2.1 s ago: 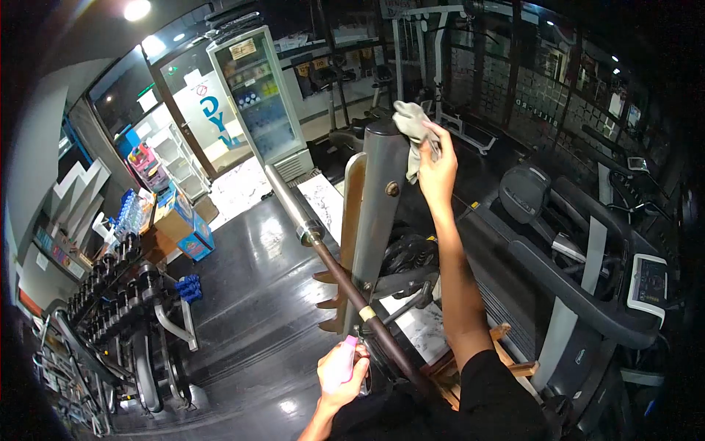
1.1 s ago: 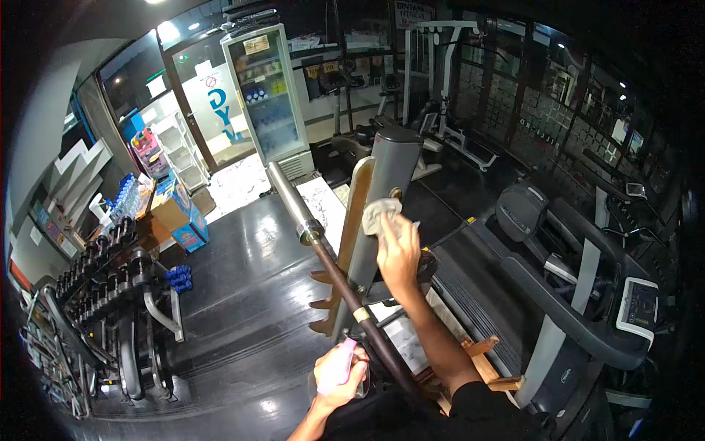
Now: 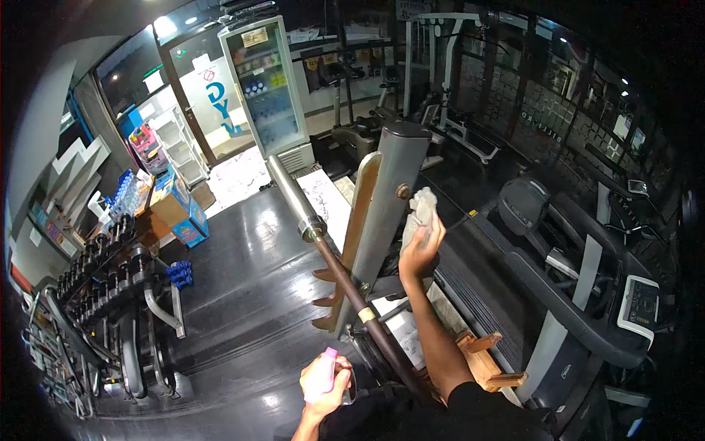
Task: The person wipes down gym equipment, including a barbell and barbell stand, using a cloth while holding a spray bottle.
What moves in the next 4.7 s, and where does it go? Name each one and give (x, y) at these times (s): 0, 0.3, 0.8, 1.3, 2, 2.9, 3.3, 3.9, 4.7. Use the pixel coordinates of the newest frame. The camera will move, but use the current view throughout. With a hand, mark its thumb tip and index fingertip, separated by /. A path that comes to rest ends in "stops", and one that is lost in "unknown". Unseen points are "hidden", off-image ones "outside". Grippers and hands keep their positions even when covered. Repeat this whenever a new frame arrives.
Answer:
gray cleaning cloth: (419, 214) (397, 220) (402, 188) (417, 182) (365, 269) (374, 224) (364, 231) (383, 237) (381, 263)
spray bottle with pink nozzle: (333, 373) (322, 378) (321, 375) (326, 369) (320, 368) (322, 363) (322, 360) (318, 363) (314, 367)
right hand: (419, 222)/(430, 206) (398, 235)/(400, 214) (397, 203)/(402, 182) (418, 207)/(416, 184) (377, 279)/(362, 266) (389, 244)/(379, 223) (367, 249)/(355, 233) (381, 249)/(379, 238) (383, 272)/(387, 259)

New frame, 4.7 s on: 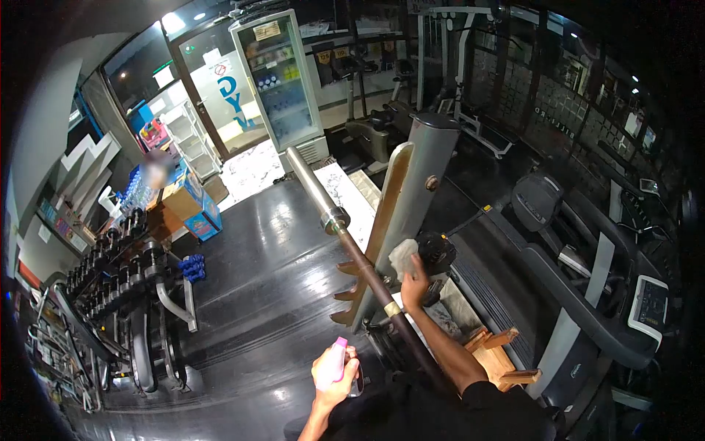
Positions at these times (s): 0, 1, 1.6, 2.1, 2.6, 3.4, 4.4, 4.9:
gray cleaning cloth: (403, 257) (423, 219) (416, 115) (402, 134) (382, 222) (391, 224) (393, 242) (418, 193)
spray bottle with pink nozzle: (339, 363) (347, 365) (344, 364) (359, 359) (345, 368) (336, 372) (342, 364) (348, 362)
left hand: (355, 355)/(352, 348) (364, 358)/(362, 351) (361, 358)/(358, 349) (375, 354)/(371, 344) (361, 361)/(357, 352) (350, 365)/(346, 356) (357, 359)/(354, 352) (364, 356)/(361, 350)
right hand: (406, 265)/(409, 252) (419, 232)/(424, 216) (440, 116)/(420, 101) (410, 160)/(389, 144) (374, 245)/(361, 234) (387, 243)/(387, 219) (389, 256)/(390, 245) (411, 205)/(417, 188)

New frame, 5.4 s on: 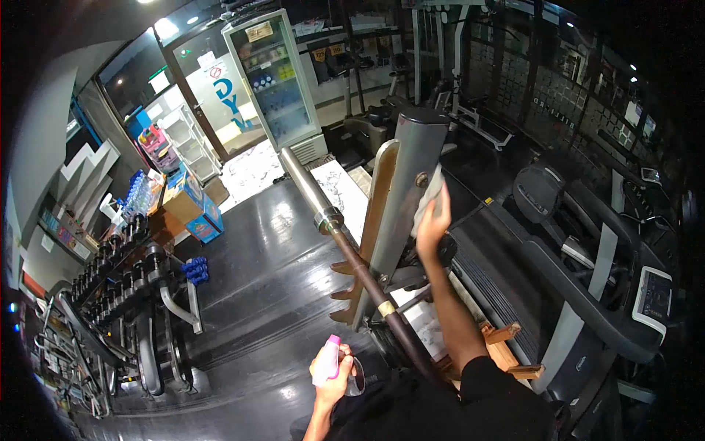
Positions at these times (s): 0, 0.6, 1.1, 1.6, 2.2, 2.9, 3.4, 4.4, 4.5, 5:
gray cleaning cloth: (428, 197) (430, 192) (427, 103) (439, 112) (420, 221) (388, 247) (412, 179) (427, 207) (416, 218) (418, 127)
spray bottle with pink nozzle: (334, 362) (344, 358) (340, 357) (344, 357) (345, 354) (340, 354) (348, 361) (345, 356) stops
left hand: (349, 353)/(346, 345) (359, 350)/(357, 344) (355, 350)/(353, 342) (357, 350)/(355, 343) (360, 348)/(358, 340) (356, 348)/(352, 339) (364, 354)/(361, 344) (361, 351)/(357, 337) stops
right hand: (430, 196)/(441, 178) (427, 188)/(433, 171) (440, 104)/(432, 95) (448, 111)/(444, 98) (426, 224)/(432, 206) (398, 261)/(384, 243) (411, 201)/(403, 175) (431, 210)/(428, 198) (424, 224)/(415, 215) (418, 149)/(416, 126)

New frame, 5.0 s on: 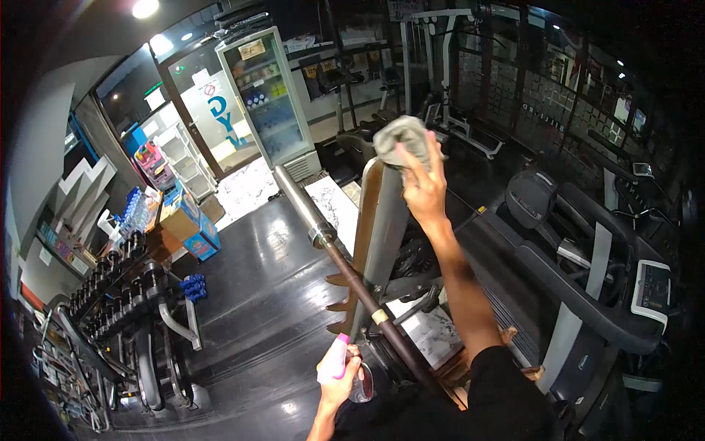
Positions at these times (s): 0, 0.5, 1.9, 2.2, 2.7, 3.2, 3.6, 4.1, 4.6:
gray cleaning cloth: (402, 142) (394, 275) (370, 266) (358, 300) (373, 269) (390, 207) (376, 274) (394, 270) (432, 157)
spray bottle with pink nozzle: (342, 361) (344, 362) (331, 371) (331, 374) (332, 370) (337, 367) (334, 364) stops
left hand: (356, 354)/(352, 340) (362, 357)/(358, 346) (346, 364)/(343, 353) (346, 366)/(343, 358) (347, 363)/(343, 356) (352, 362)/(349, 354) (350, 358)/(346, 350) stops
right hand: (403, 163)/(399, 142) (395, 285)/(391, 273) (377, 280)/(371, 271) (372, 301)/(373, 286) (378, 278)/(378, 266) (397, 209)/(386, 201) (382, 279)/(374, 273) (385, 274)/(393, 260) (433, 138)/(426, 130)

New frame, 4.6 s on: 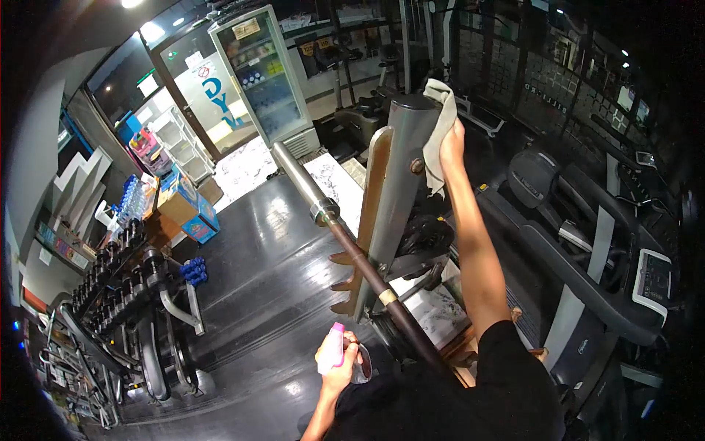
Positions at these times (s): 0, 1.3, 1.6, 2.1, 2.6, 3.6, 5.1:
gray cleaning cloth: (439, 130) (389, 253) (442, 259) (431, 301) (374, 350) (385, 325) (380, 293)
spray bottle with pink nozzle: (337, 349) (317, 369) (317, 360) (291, 340) (291, 317) (319, 277) (302, 283)
left hand: (354, 341)/(350, 332) (332, 361)/(327, 353) (330, 354)/(326, 345) (307, 341)/(310, 330) (305, 322)/(315, 309) (329, 282)/(331, 277) (310, 292)/(313, 288)
right hand: (441, 111)/(433, 103) (405, 264)/(395, 252) (455, 235)/(445, 217) (451, 266)/(433, 256) (413, 355)/(397, 312) (408, 334)/(403, 307) (391, 315)/(398, 292)

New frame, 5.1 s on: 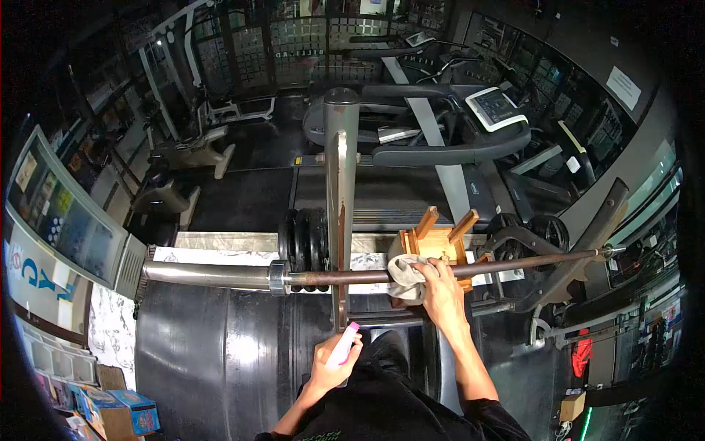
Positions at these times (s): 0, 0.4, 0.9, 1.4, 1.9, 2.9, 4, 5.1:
gray cleaning cloth: (407, 278) (332, 282) (364, 307) (365, 304) (391, 315) (369, 278) (374, 289) (387, 280)
spray bottle with pink nozzle: (343, 347) (338, 351) (349, 361) (351, 355) (333, 348) (336, 356) (337, 369) (332, 353)
left hand: (358, 344)/(357, 338) (353, 346)/(352, 339) (362, 359)/(364, 348) (366, 354)/(366, 345) (352, 345)/(353, 338) (351, 356)/(351, 348) (352, 368)/(353, 359) (349, 352)/(350, 340)
right hand: (432, 279)/(420, 261) (363, 294)/(342, 272) (378, 291)/(365, 288) (378, 283)/(363, 280) (404, 304)/(387, 297) (365, 255)/(371, 251) (358, 257)/(370, 263) (387, 252)/(386, 251)

